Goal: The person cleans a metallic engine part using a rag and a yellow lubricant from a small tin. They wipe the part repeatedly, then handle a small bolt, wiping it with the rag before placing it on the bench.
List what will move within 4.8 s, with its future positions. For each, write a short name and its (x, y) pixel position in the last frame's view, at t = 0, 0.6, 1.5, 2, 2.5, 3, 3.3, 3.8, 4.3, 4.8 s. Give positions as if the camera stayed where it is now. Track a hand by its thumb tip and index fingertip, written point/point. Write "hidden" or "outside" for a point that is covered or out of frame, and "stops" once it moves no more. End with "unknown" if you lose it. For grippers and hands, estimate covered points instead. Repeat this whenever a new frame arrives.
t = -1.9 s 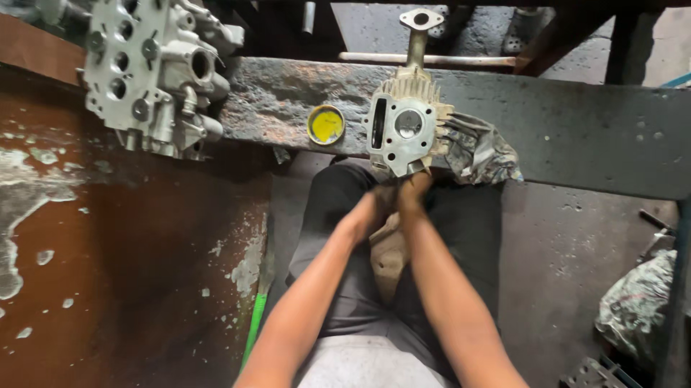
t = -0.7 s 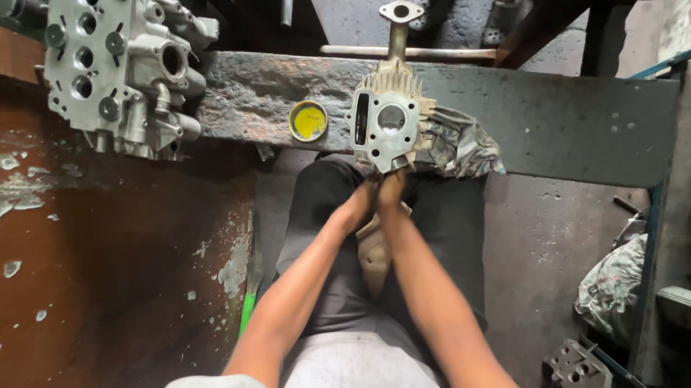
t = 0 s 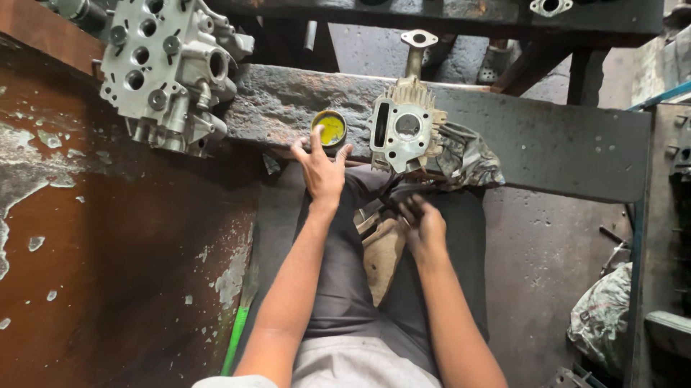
left hand: (350, 146)/(319, 126) (350, 147)/(327, 137) (353, 147)/(326, 135) (355, 147)/(327, 136) (355, 146)/(329, 139) (354, 148)/(331, 142) (358, 154)/(330, 143) (421, 171)/(416, 139) (416, 171)/(414, 139) (419, 173)/(412, 136)
right hand: (421, 202)/(414, 195) (415, 200)/(409, 196) (386, 204)/(385, 193) (384, 199)/(384, 194) (385, 198)/(386, 194) (388, 197)/(388, 192) (384, 204)/(396, 200) (387, 203)/(397, 189) (390, 200)/(397, 195) (396, 202)/(397, 188)

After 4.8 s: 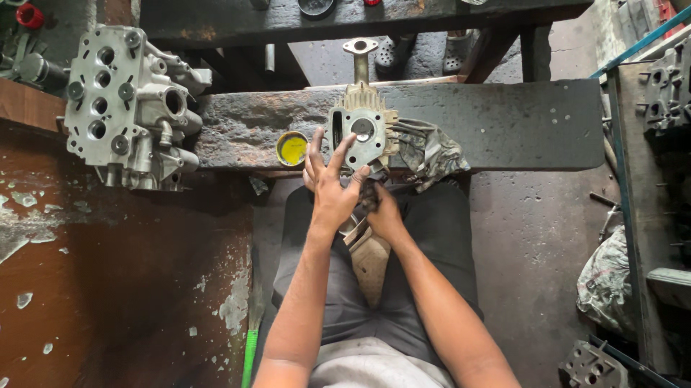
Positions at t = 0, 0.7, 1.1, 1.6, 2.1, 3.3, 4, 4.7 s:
small metal engine valve: (362, 127) (363, 127) (369, 126) (358, 126) (356, 126) (371, 121) (371, 121) (377, 124)
left hand: (369, 170)/(353, 136) (369, 172)/(360, 141) (371, 168)/(362, 123) (421, 188)/(419, 144) (438, 159)/(440, 149) (360, 193)/(355, 186) (367, 196)/(350, 182) (371, 190)/(368, 183)
right hand: (365, 202)/(364, 188) (364, 202)/(364, 194) (363, 206)/(359, 188) (392, 183)/(392, 187) (346, 197)/(356, 195) (351, 213)/(355, 198) (373, 194)/(378, 184) (378, 173)/(374, 166)

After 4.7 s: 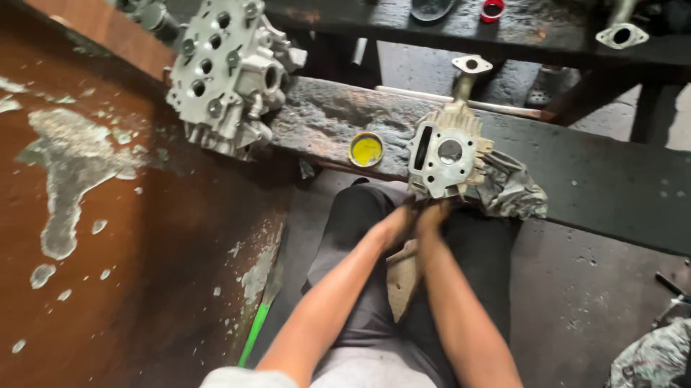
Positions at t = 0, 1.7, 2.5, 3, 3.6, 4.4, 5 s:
thin grey rubber hose: hidden hidden hidden hidden (379, 213) (406, 240) (408, 233)
small metal engine valve: (450, 150) (446, 148) (445, 145) (434, 154) (432, 150) (439, 145) (447, 148)
left hand: (423, 213)/(419, 204) (411, 213)/(420, 211) (407, 211)/(419, 212) (407, 227)/(415, 232) (388, 233)/(384, 237) (465, 198)/(450, 154) (450, 191)/(445, 164)
right hand: (434, 197)/(430, 188) (453, 189)/(445, 179) (454, 187)/(443, 176) (446, 186)/(435, 180) (373, 203)/(378, 202) (426, 200)/(426, 191) (421, 203)/(426, 186)

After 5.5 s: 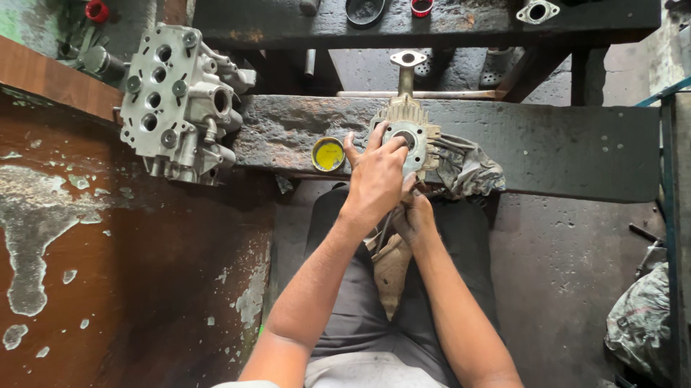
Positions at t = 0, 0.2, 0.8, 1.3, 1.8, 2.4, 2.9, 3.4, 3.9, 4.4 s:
thin grey rubber hose: (385, 227) (385, 227) (386, 227) (388, 206) (388, 207) hidden hidden (388, 209) stops
left hand: (411, 176)/(404, 155) (413, 177)/(404, 157) (414, 178)/(404, 156) (388, 195)/(397, 194) (390, 210)/(399, 206) (392, 218)/(401, 216) (389, 206)/(395, 207) (388, 200)/(392, 202) (389, 202)/(390, 203) (385, 203)/(384, 195)
right hand: (399, 186)/(398, 177) (395, 193)/(392, 178) (406, 195)/(401, 186) (391, 205)/(389, 193) (394, 198)/(393, 186) (410, 189)/(411, 178) (394, 202)/(396, 191) (378, 216)/(378, 205) stops

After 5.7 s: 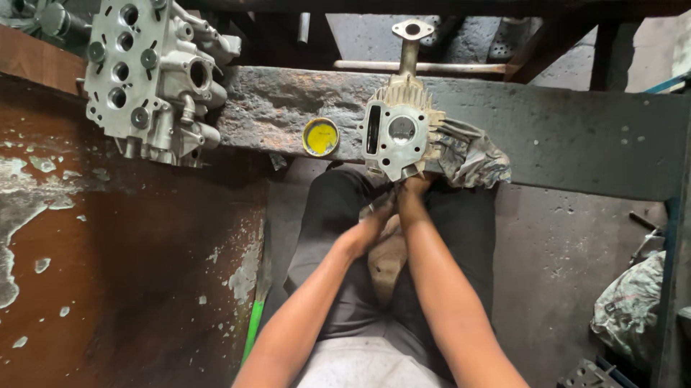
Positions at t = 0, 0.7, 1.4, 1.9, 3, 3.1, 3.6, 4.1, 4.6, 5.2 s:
dirty grey rag: (473, 155) (473, 155) (473, 155) (473, 155) (499, 166) (498, 167) (583, 195) (405, 182) (396, 192) (456, 329)
thin grey rubber hose: hidden (395, 203) (413, 221) (427, 203) (593, 187) stops
small metal engine valve: (402, 127) (408, 124) (419, 152) (419, 152) (419, 152) (419, 152) (423, 163) hidden hidden hidden
left hand: (387, 208)/(390, 202) (383, 223)/(387, 211) (398, 171)/(378, 164) (400, 170)/(384, 163) (401, 176)/(404, 166) (398, 179)/(403, 165) (399, 187)/(409, 167) (387, 201)/(412, 164) (400, 199)/(414, 164) (400, 175)/(392, 174)
right hand: (413, 164)/(415, 154) (413, 172)/(411, 160) (442, 209)/(437, 213) (424, 208)/(434, 207) (527, 185)/(542, 162) (528, 179)/(544, 161) (682, 191)/outside (416, 186)/(421, 160) (421, 159)/(446, 152) (509, 364)/(504, 372)

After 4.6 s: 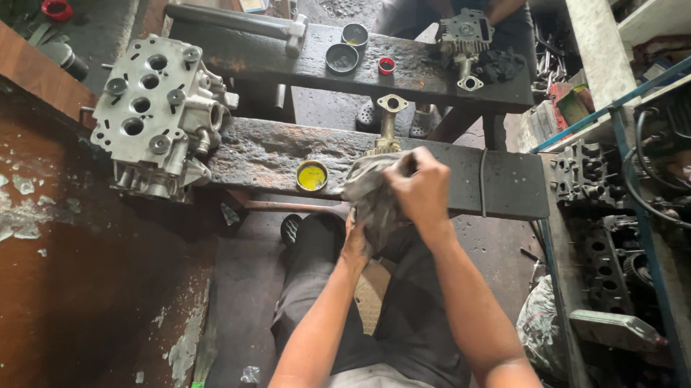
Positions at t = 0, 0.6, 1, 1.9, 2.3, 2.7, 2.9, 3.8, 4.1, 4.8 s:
dirty grey rag: (374, 192) (452, 246) (431, 280) (375, 305) (362, 280) (395, 287) (381, 277) (417, 329) (428, 308) (409, 352)
left hand: (368, 214)/(371, 194) (368, 193)/(357, 200) (396, 328)/(398, 307) (370, 283)/(375, 279) (328, 247)/(310, 248) (388, 276)/(384, 265) (384, 278)/(375, 271) (398, 298)/(397, 298) (387, 299)/(378, 288) (404, 316)/(389, 306)
right hand: (390, 164)/(404, 159) (472, 258)/(472, 246) (451, 289)/(465, 286) (394, 323)/(382, 314) (396, 323)/(379, 308) (401, 319)/(390, 307) (392, 313)/(385, 304) (395, 322)/(397, 303) (429, 302)/(408, 278) (412, 319)/(388, 305)

